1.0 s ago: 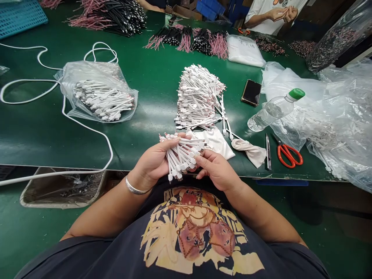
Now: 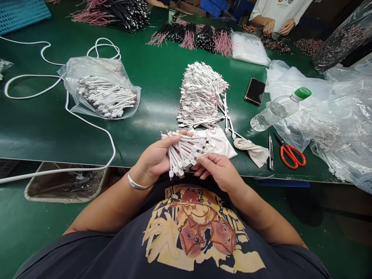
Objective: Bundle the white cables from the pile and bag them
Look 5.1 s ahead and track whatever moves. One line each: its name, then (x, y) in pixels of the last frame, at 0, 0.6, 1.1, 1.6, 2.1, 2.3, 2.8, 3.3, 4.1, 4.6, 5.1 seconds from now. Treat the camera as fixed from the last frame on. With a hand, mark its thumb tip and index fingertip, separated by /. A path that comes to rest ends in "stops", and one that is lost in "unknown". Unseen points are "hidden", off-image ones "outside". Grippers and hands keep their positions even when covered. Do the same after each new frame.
bunch of short white cables: (184, 152) (184, 151) (182, 149) (181, 146) (184, 137) (196, 123) (198, 160) (198, 165) (194, 170) stops
left hand: (182, 138)/(188, 133) (181, 137)/(188, 131) (180, 135)/(187, 127) (180, 133)/(187, 126) (183, 121)/(190, 117) (207, 134)/(217, 123) (198, 212)/(224, 173) (194, 198)/(206, 187) (185, 177)/(184, 189) (182, 177)/(183, 187) (188, 174)/(188, 189)
right hand: (199, 157)/(197, 166) (202, 172)/(198, 186) (201, 177)/(196, 193) (201, 177)/(195, 190) (201, 175)/(194, 188) (210, 174)/(189, 184) (194, 187)/(186, 173) (189, 183)/(182, 176) (185, 186)/(181, 180) (184, 188)/(181, 182) (191, 180)/(182, 181)

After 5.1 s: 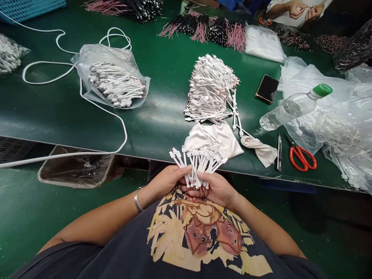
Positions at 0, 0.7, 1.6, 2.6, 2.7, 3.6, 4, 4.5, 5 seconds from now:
left hand: (192, 167)/(191, 181) (198, 170)/(195, 180) (199, 172)/(198, 176) (201, 170)/(199, 175) (202, 170)/(200, 176) (203, 170)/(202, 171) (206, 174)/(201, 184) (204, 175)/(199, 183) (201, 175)/(197, 184)
right hand: (195, 173)/(185, 173) (194, 177)/(188, 173) (197, 178)/(190, 172) (198, 178)/(190, 175) (198, 178)/(190, 175) (200, 177)/(189, 176) (204, 171)/(190, 176) (203, 173)/(189, 178) (199, 176)/(187, 178)

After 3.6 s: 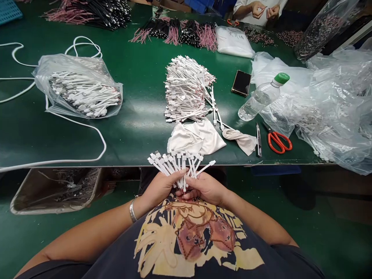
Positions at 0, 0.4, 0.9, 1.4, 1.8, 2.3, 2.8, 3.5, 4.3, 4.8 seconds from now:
bunch of short white cables: (180, 167) (182, 168) (182, 167) (181, 168) (180, 168) (178, 166) (178, 167) (177, 167) (172, 171) (156, 142)
left hand: (187, 169)/(187, 171) (190, 172)/(187, 184) (189, 174)/(186, 183) (186, 174)/(184, 184) (187, 174)/(185, 179) (186, 173)/(184, 178) (185, 173)/(183, 180) (183, 174)/(182, 181) (179, 193)/(192, 179) (160, 148)/(166, 153)
right hand: (184, 176)/(175, 178) (188, 170)/(176, 178) (187, 172)/(175, 180) (184, 176)/(173, 180) (183, 181)/(173, 180) (182, 179)/(173, 177) (179, 180)/(173, 178) (177, 180)/(171, 182) (172, 196)/(170, 202) (150, 167)/(152, 136)

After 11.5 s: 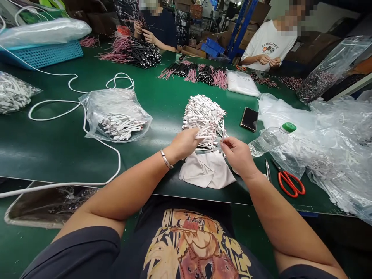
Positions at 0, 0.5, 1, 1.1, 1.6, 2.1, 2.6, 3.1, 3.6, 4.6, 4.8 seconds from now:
bunch of short white cables: (202, 140) (205, 140) (198, 148) (200, 153) (190, 149) (168, 157) (184, 167) (162, 163) (167, 177) (199, 158) (197, 162)
single short white cable: (223, 139) (214, 130) (234, 117) (205, 147) hidden hidden hidden hidden hidden hidden hidden
left hand: (204, 137)/(202, 139) (208, 140)/(205, 143) (207, 133)/(207, 140) (206, 132)/(211, 138) (193, 155)/(198, 154) (175, 158)/(176, 160) (202, 164)/(190, 151) (176, 160)/(172, 161) (182, 170)/(190, 172) (208, 167)/(215, 164) (205, 170)/(219, 150)
right hand: (221, 144)/(219, 144) (219, 130)/(216, 127) (241, 133)/(241, 121) (218, 148)/(213, 139) (183, 161)/(187, 138) (164, 166)/(166, 147) (188, 145)/(180, 152) (190, 157)/(181, 156) (166, 194)/(163, 170) (189, 164)/(185, 156) (190, 167)/(184, 162)

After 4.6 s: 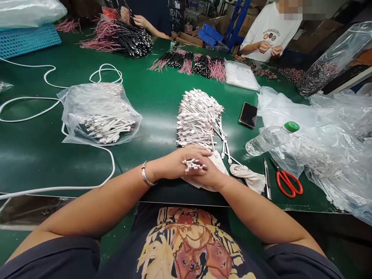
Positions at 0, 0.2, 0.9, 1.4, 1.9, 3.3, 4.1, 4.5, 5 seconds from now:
bunch of short white cables: (194, 165) (192, 169) (189, 159) (193, 154) stops
left hand: (204, 175)/(212, 171) (201, 178)/(215, 155) (200, 150)/(204, 151) (194, 147)/(197, 151) (195, 146)/(200, 149) (194, 147)/(194, 152) stops
right hand: (184, 170)/(178, 161) (184, 172)/(178, 168) (180, 170)/(179, 175) (188, 159)/(182, 161) (188, 160)/(184, 157) (194, 154)/(183, 158) (192, 153)/(183, 157) (190, 156)/(183, 158) (191, 157)/(184, 158)

